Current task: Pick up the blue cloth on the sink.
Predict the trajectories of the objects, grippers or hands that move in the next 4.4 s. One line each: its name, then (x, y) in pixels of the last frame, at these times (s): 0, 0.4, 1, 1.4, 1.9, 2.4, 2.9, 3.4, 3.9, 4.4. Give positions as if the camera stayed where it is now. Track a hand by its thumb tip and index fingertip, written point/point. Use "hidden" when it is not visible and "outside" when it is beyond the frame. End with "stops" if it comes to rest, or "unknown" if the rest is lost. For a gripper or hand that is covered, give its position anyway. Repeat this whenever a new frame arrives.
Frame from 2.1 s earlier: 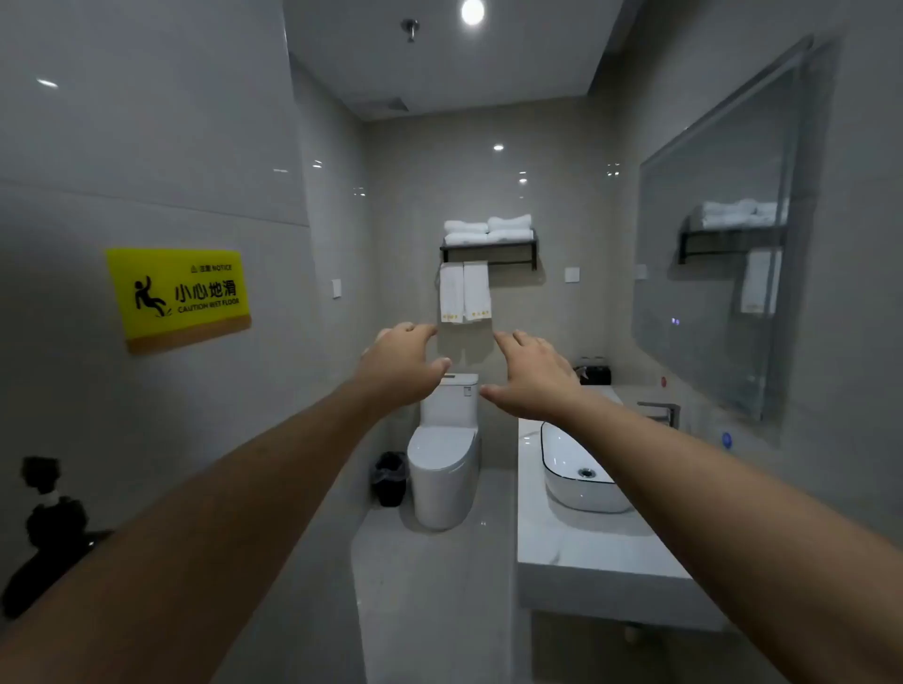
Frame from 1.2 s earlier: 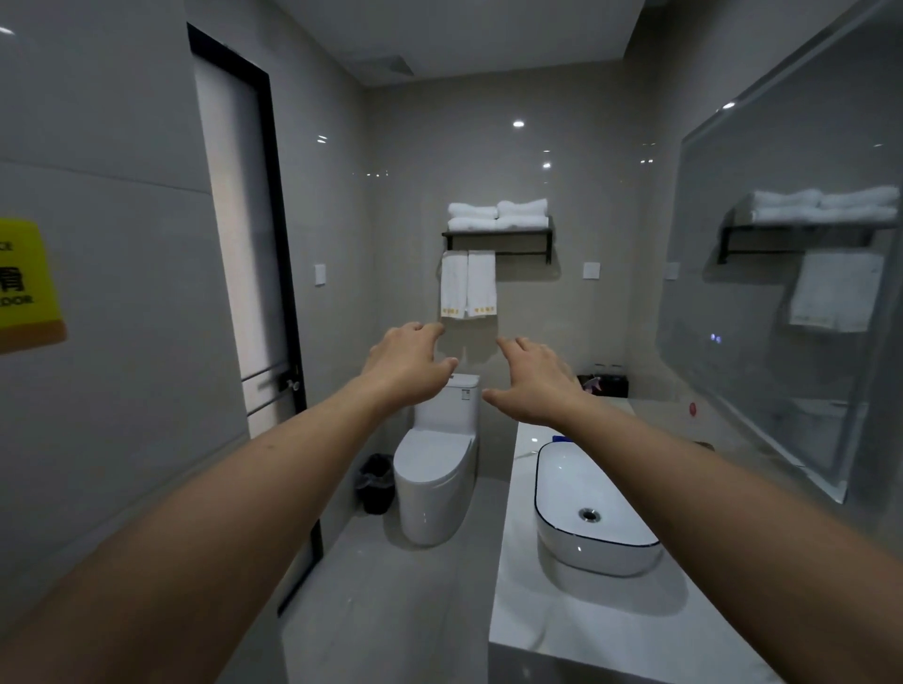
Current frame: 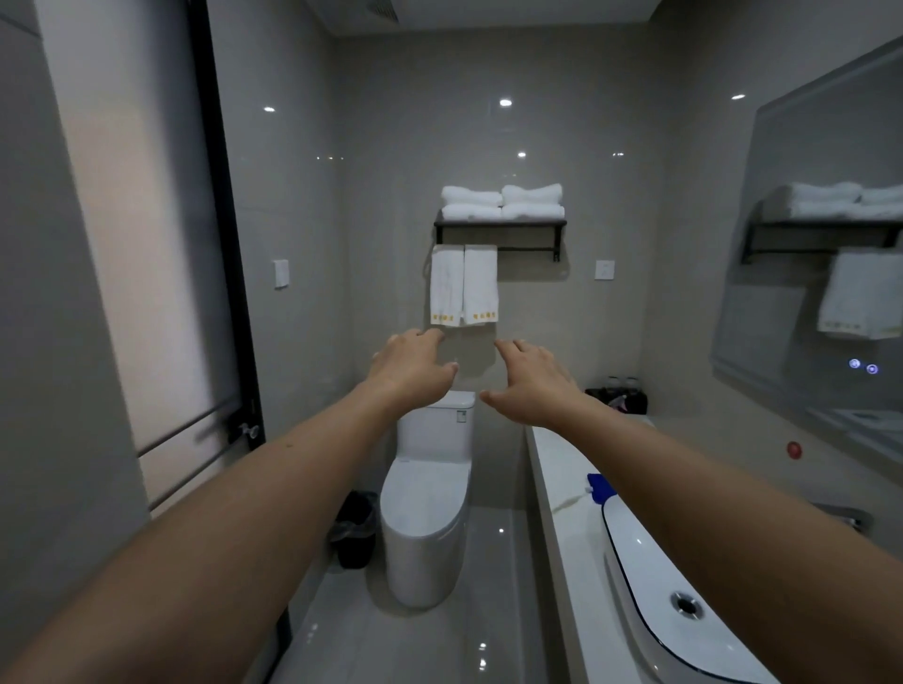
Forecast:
left hand: (454, 361)/(438, 334) (473, 337)/(460, 314) (500, 328)/(489, 312) (484, 321)/(478, 307) (446, 309)/(444, 298) (463, 312)/(461, 303) (509, 312)/(505, 303) (560, 345)/(559, 339) (612, 390)/(619, 387) (621, 436)/(635, 438)
right hand: (479, 391)/(497, 335) (492, 360)/(508, 318) (519, 348)/(530, 317) (496, 341)/(508, 320) (458, 326)/(472, 305) (474, 324)/(485, 305) (519, 319)/(529, 304) (569, 359)/(582, 351) (615, 403)/(637, 404) (616, 452)/(639, 461)

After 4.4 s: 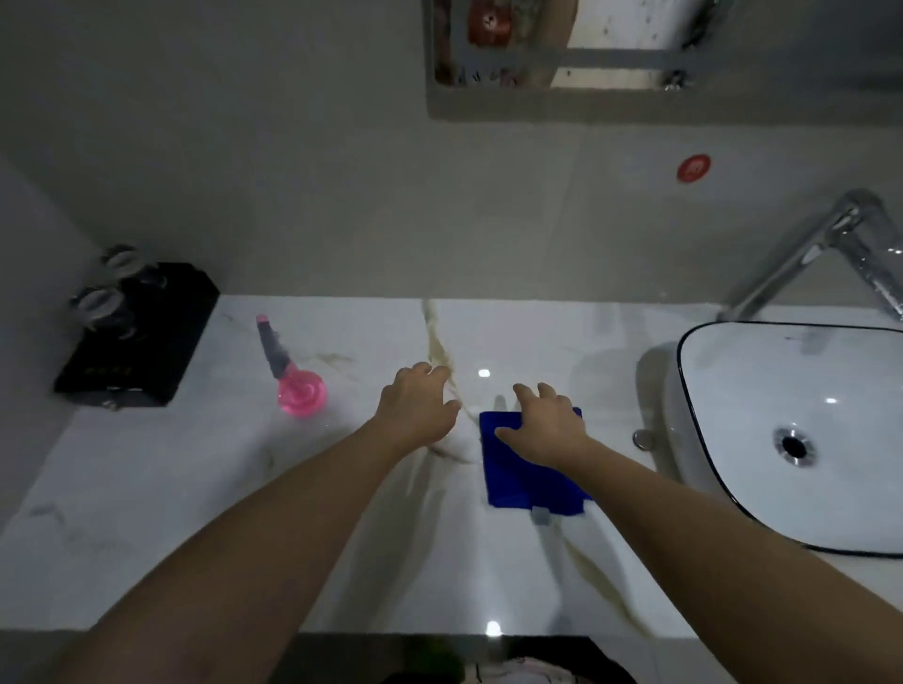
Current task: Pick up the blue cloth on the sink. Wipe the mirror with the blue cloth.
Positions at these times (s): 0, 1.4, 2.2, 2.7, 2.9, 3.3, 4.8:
blue cloth: (533, 463) (515, 411) (500, 143) (492, 50) (476, 63) (481, 61) outside
left hand: (457, 396)/(444, 367) (452, 364)/(445, 346) (410, 106)/(391, 50) (406, 71)/outside (410, 78)/outside (429, 78)/outside outside
right hand: (498, 426)/(517, 388) (516, 397)/(517, 383) (486, 145)/(506, 111) (447, 50)/outside (454, 65)/(470, 1) (447, 69)/(475, 2) outside

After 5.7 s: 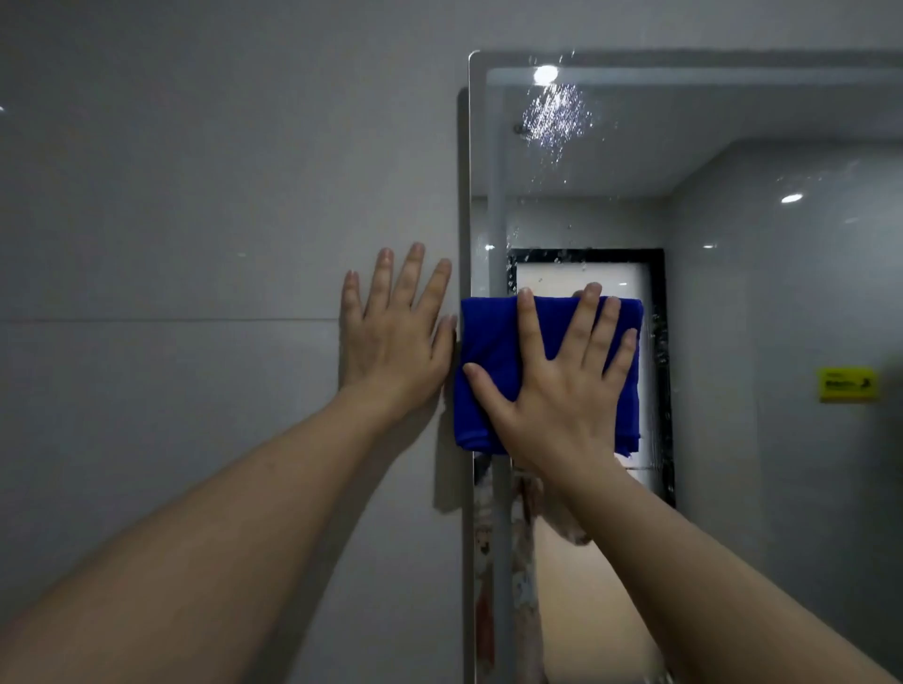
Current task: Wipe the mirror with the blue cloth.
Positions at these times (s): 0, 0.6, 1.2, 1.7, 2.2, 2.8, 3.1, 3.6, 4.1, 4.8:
blue cloth: (547, 374) (551, 286) (544, 129) (543, 96) (622, 106) (650, 166) (659, 206) (676, 288) (681, 346) (697, 488)
left hand: (448, 311)/(436, 255) (446, 287)/(433, 243) (458, 188)/(443, 129) (452, 177)/(442, 126) (529, 103)/(512, 52) (560, 179)/(545, 122) (556, 213)/(540, 157) (567, 298)/(552, 237) (574, 329)/(560, 272) (594, 449)/(583, 383)
right hand: (474, 362)/(536, 288) (478, 273)/(538, 197) (470, 112)/(533, 38) (482, 68)/(513, 8) (559, 79)/(595, 13) (588, 148)/(624, 80) (596, 192)/(635, 123) (609, 277)/(649, 207) (615, 338)/(654, 270) (622, 481)/(663, 410)

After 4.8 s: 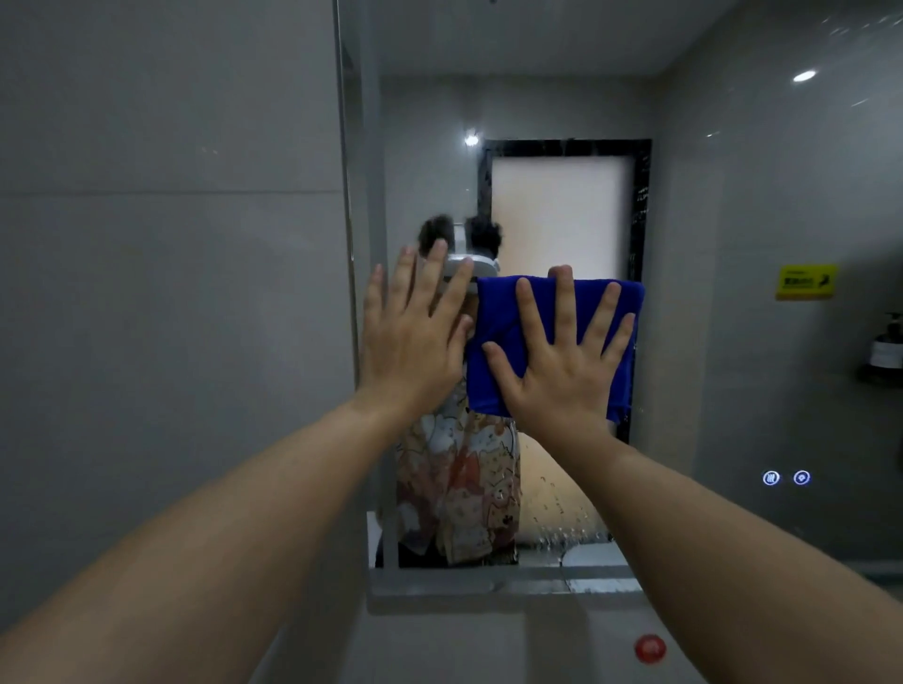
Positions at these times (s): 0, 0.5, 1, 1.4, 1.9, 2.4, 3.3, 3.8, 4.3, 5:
blue cloth: (553, 348) (550, 406) (549, 494) (546, 554) (563, 573) (632, 577) (669, 506) (688, 412) (697, 284) (694, 286)
left hand: (462, 315)/(456, 254) (469, 341)/(457, 289) (470, 456)/(463, 408) (466, 536)/(458, 485) (489, 570)/(488, 511) (557, 574)/(553, 513) (589, 484)/(580, 429) (594, 373)/(578, 316) (592, 341)/(584, 279) (614, 186)/(605, 103)
right hand: (490, 344)/(533, 280) (489, 400)/(528, 342) (484, 494)/(522, 435) (481, 569)/(514, 503) (508, 596)/(523, 537) (584, 592)/(598, 534) (612, 503)/(646, 449) (629, 405)/(672, 346) (637, 272)/(684, 206) (636, 272)/(680, 207)

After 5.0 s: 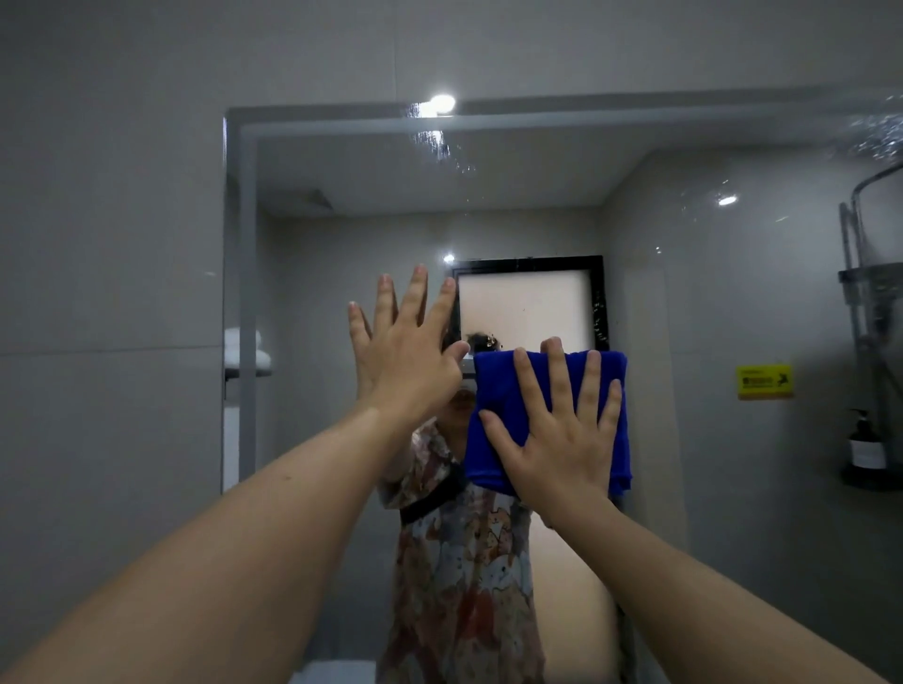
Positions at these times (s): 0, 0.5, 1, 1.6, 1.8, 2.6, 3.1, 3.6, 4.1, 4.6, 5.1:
blue cloth: (549, 423) (535, 354) (530, 267) (520, 217) (517, 192) (518, 155) (598, 156) (627, 163) (640, 213) (664, 315) (677, 409)
left hand: (465, 335)/(446, 269) (459, 329)/(445, 269) (450, 315)/(443, 273) (434, 201)/(416, 150) (432, 203)/(417, 152) (436, 200)/(419, 164) (543, 196)/(510, 143) (565, 216)/(539, 156) (565, 262)/(544, 212) (582, 353)/(565, 302) (588, 353)/(564, 303)
right hand: (493, 411)/(530, 349) (477, 339)/(514, 281) (469, 253)/(505, 192) (458, 200)/(493, 137) (451, 176)/(487, 115) (452, 140)/(491, 72) (533, 142)/(569, 76) (559, 144)/(599, 83) (583, 199)/(611, 145) (604, 304)/(634, 249) (613, 403)/(640, 343)

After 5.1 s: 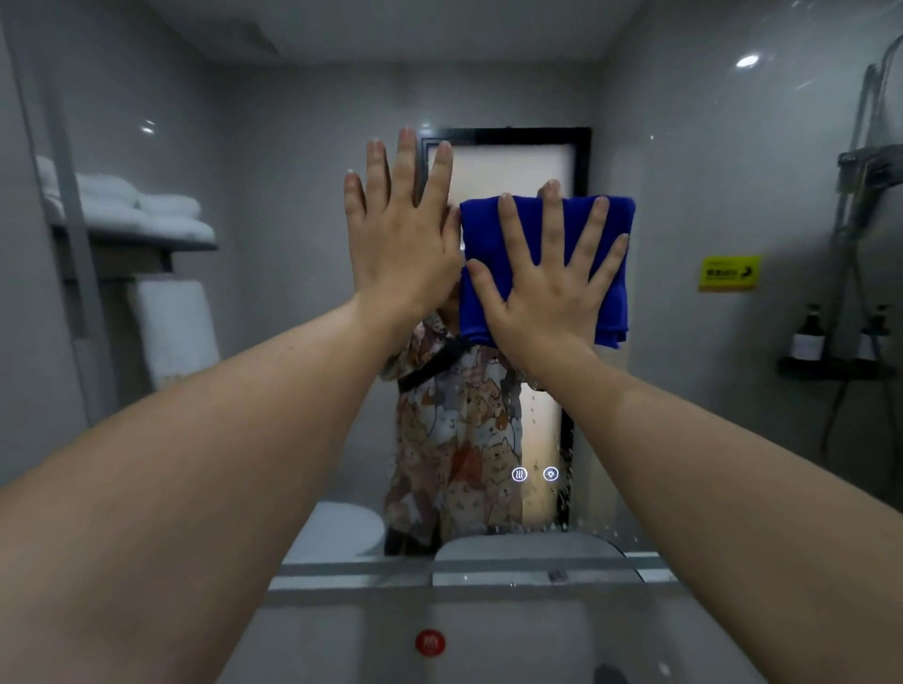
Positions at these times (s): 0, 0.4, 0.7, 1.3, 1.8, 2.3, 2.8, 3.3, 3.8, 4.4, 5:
blue cloth: (546, 271) (544, 301) (544, 348) (553, 417) (557, 473) (557, 527) (566, 560) (579, 567) (645, 569) (666, 531) (680, 388)
left hand: (455, 204)/(435, 142) (449, 342)/(443, 289) (451, 348)/(440, 298) (465, 393)/(458, 339) (472, 470)/(463, 417) (470, 528)/(465, 471) (482, 559)/(474, 501) (490, 572)/(485, 513) (572, 584)/(568, 529) (578, 571)/(572, 520) (597, 377)/(591, 320)
right hand: (479, 262)/(518, 195) (478, 291)/(518, 231) (479, 338)/(517, 279) (491, 410)/(526, 355) (497, 463)/(532, 412) (499, 524)/(527, 469) (510, 567)/(530, 512) (528, 591)/(539, 531) (594, 589)/(607, 528) (604, 535)/(638, 476) (614, 386)/(655, 321)

